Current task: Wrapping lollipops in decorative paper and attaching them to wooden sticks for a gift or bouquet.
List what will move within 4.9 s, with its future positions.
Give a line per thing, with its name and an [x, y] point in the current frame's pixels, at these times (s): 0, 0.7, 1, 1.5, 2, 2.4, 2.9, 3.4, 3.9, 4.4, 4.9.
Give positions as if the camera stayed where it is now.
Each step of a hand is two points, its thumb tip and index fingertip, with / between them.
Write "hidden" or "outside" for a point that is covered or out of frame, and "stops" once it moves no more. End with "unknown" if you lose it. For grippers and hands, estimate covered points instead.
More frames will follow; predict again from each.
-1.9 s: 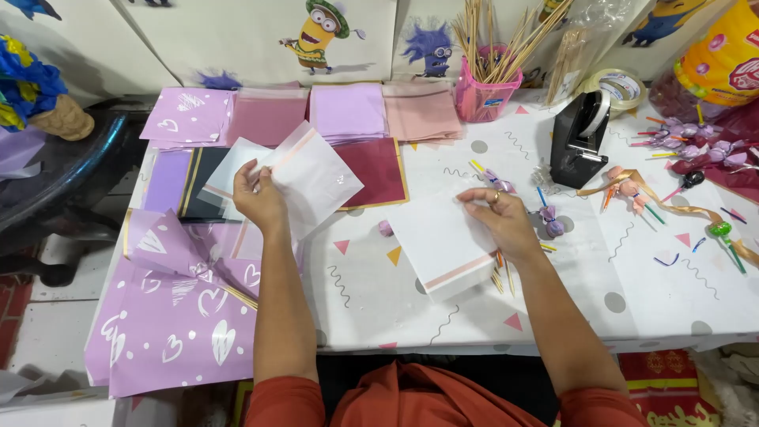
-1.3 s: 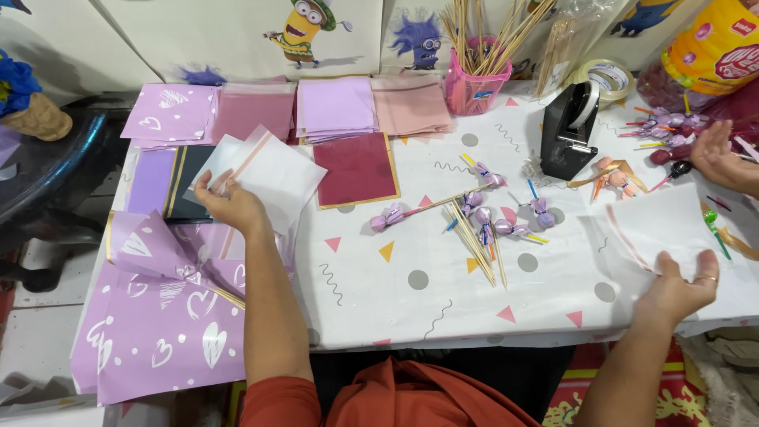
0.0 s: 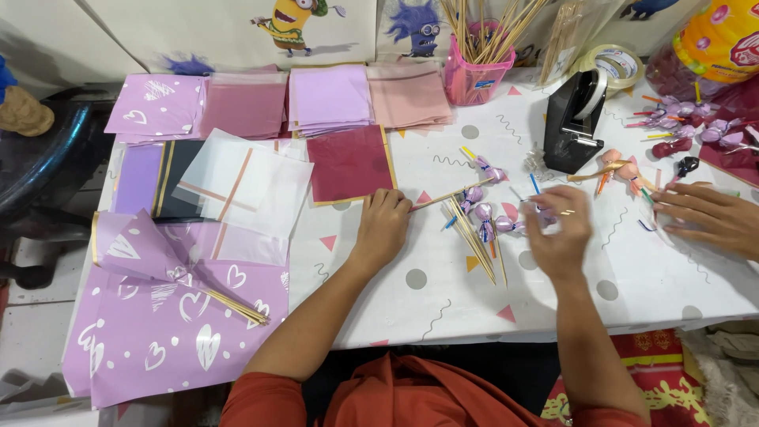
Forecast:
purple lollipop with pink stem on a skewer: [420, 206] [423, 197] [423, 199] [402, 190] [409, 190] stops
left hand: [404, 216]/[407, 208] [415, 202]/[420, 213] [414, 205]/[416, 216] [399, 197]/[399, 199] [405, 198]/[406, 203] [406, 199]/[406, 205] [405, 196]/[406, 203] [406, 197]/[406, 203] [407, 197]/[407, 203] [410, 199]/[411, 204] [410, 196]/[414, 193]
right hand: [525, 204]/[533, 201] [426, 186]/[424, 190] [424, 188]/[424, 194] [593, 125]/[603, 125] [592, 127]/[596, 134] [605, 139]/[608, 152] [592, 158]/[594, 159] [588, 161]/[590, 162] [575, 159]/[574, 168] [573, 154]/[572, 159] [431, 197]/[436, 201]

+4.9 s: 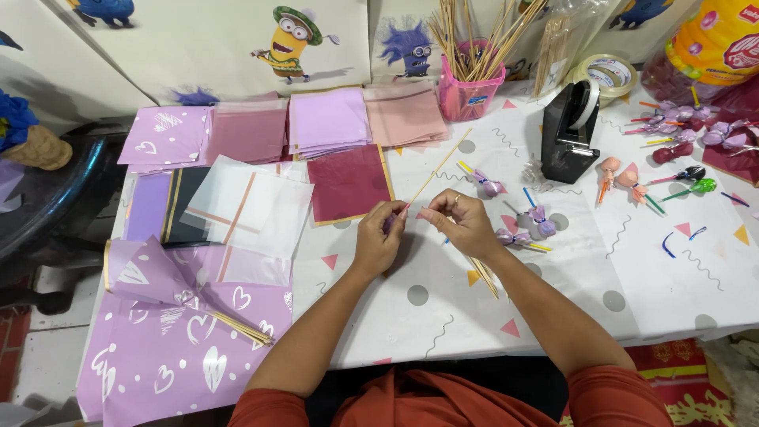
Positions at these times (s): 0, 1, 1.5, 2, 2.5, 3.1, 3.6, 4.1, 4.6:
purple lollipop with pink stem on a skewer: [409, 205] [415, 209] [414, 208] [426, 219] [433, 236] [425, 216] [415, 206] [417, 216] [430, 239]
left hand: [404, 211]/[408, 207] [406, 219]/[411, 210] [404, 217]/[412, 209] [416, 228]/[420, 225] [424, 245]/[425, 244] [414, 230]/[420, 218] [400, 219]/[410, 209] [408, 223]/[415, 221] [425, 243]/[434, 240]
right hand: [424, 212]/[429, 215] [423, 212]/[430, 220] [424, 213]/[428, 215] [428, 206]/[429, 214] [423, 226]/[427, 227] [431, 211]/[431, 189] [421, 219]/[420, 219] [423, 212]/[421, 217] [419, 225]/[407, 208]

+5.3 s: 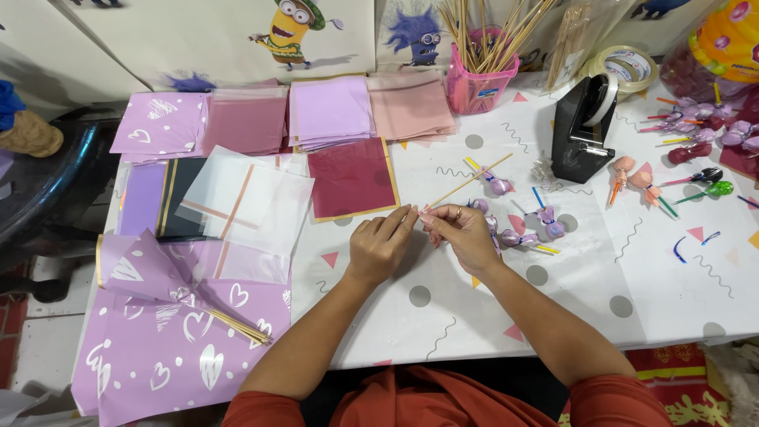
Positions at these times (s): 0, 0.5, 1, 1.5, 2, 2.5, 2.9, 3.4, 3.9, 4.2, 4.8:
purple lollipop with pink stem on a skewer: [423, 210] [425, 220] [431, 234] [420, 213] [419, 218] [423, 231] [429, 222] [431, 218] [410, 218] [393, 218] [381, 216]
left hand: [406, 219]/[415, 211] [416, 226]/[424, 228] [426, 236]/[432, 248] [407, 222]/[412, 216] [416, 227]/[422, 227] [414, 224]/[434, 235] [419, 231]/[431, 225] [424, 235]/[430, 221] [409, 229]/[412, 224] [392, 228]/[392, 231] [390, 221]/[377, 219]
right hand: [426, 218]/[425, 220] [427, 214]/[427, 219] [431, 224]/[425, 219] [435, 221]/[427, 215] [427, 217]/[429, 223] [427, 226]/[425, 227] [441, 207]/[439, 213] [439, 203]/[436, 206] [441, 200]/[439, 206] [464, 201]/[467, 197] [484, 207]/[485, 203]

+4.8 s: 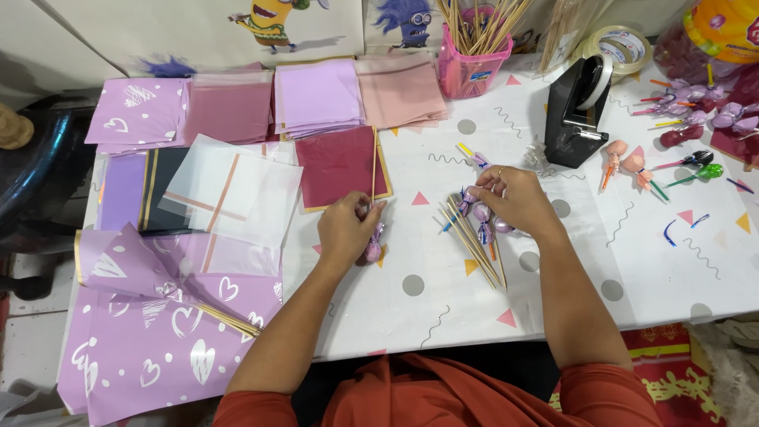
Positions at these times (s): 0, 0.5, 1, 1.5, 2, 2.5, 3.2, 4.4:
purple lollipop with blue stem: [467, 199] [468, 196] [479, 166] [446, 194] [386, 223] [367, 238] [376, 231] [390, 212]
wooden skewer: hidden hidden hidden hidden hidden hidden [476, 240] [461, 185]
left hand: [382, 208]/[369, 206] [382, 202]/[380, 192] [395, 218]/[395, 214] [403, 218]/[400, 199] [382, 205]/[398, 201] [360, 197]/[378, 187] [373, 199]/[389, 197] [403, 221]/[410, 213]
right hand: [477, 193]/[479, 188] [472, 199]/[460, 185] [476, 169]/[476, 152] [440, 200]/[444, 180] [434, 209]/[435, 189] [452, 232]/[464, 222] [464, 217]/[468, 217] [475, 182]/[483, 165]

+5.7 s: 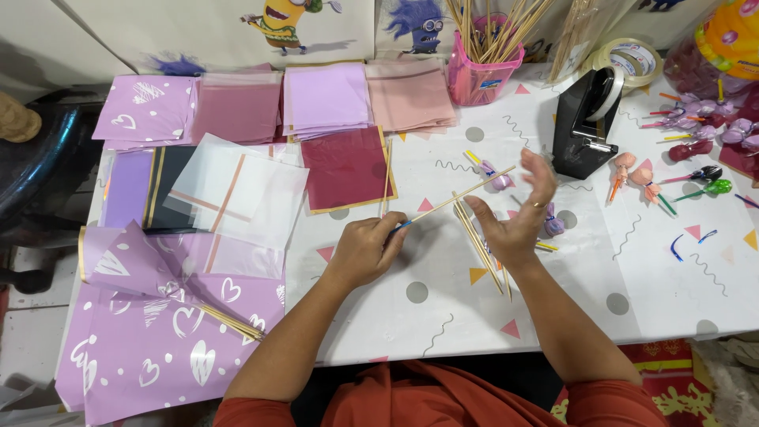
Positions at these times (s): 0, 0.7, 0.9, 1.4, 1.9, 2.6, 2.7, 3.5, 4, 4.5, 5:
purple lollipop with blue stem: [400, 227] [400, 226] [399, 226] [406, 232] [408, 233] [369, 232] [370, 232] [385, 236] stops
wooden skewer: [465, 193] [429, 224] [429, 226] [433, 231] [433, 233] [396, 141] [397, 141] [419, 156] [424, 160] stops
left hand: [404, 230]/[405, 223] [401, 223]/[398, 225] [402, 222]/[397, 228] [407, 226]/[401, 235] [406, 228]/[406, 237] [373, 202]/[380, 210] [373, 204]/[383, 210] [386, 212]/[391, 220] [389, 213]/[396, 221] stops
right hand: [468, 196]/[537, 156] [437, 219]/[435, 219] [436, 221]/[434, 223] [436, 226]/[437, 230] [432, 227]/[432, 232] [551, 143]/[565, 131] [591, 137]/[601, 130] [608, 130]/[604, 138] [616, 132]/[615, 143] [610, 161]/[610, 164] [609, 165]/[608, 162]

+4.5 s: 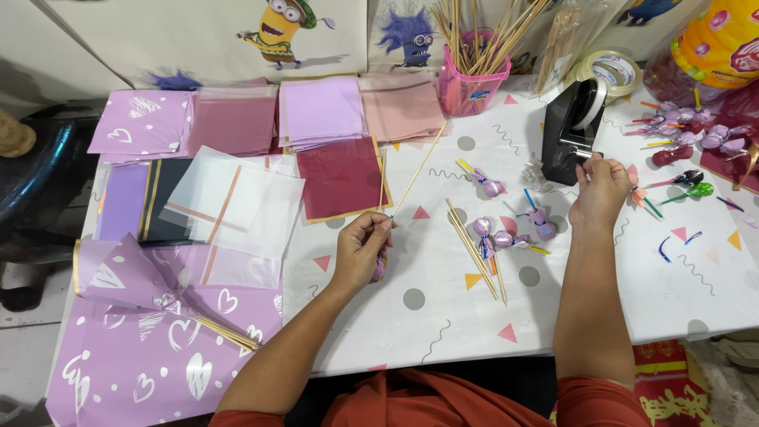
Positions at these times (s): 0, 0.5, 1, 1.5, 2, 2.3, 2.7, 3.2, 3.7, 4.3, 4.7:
purple lollipop with blue stem: [383, 246] [384, 245] [383, 246] [385, 247] [386, 238] [387, 231] [385, 228] [387, 242] [383, 247] [386, 245] [382, 233]
wooden skewer: [419, 170] [419, 171] [419, 171] [420, 172] [422, 169] [424, 167] [422, 170] [446, 191] [457, 193] [453, 187] [422, 175]
left hand: [385, 223]/[392, 230] [385, 222]/[392, 230] [386, 222]/[392, 231] [388, 223]/[394, 230] [388, 224]/[397, 226] [389, 223]/[397, 221] [387, 222]/[386, 206] [384, 218]/[390, 224] [352, 203]/[369, 220] [410, 238]/[405, 209] [393, 224]/[393, 206]
right hand: [596, 167]/[596, 170] [595, 171]/[594, 168] [601, 178]/[594, 175] [575, 173]/[570, 178] [557, 165]/[557, 172] [459, 195]/[460, 201] [409, 221]/[415, 228] [415, 219]/[428, 212] [413, 226]/[441, 209] [413, 223]/[441, 203] [416, 221]/[426, 214]

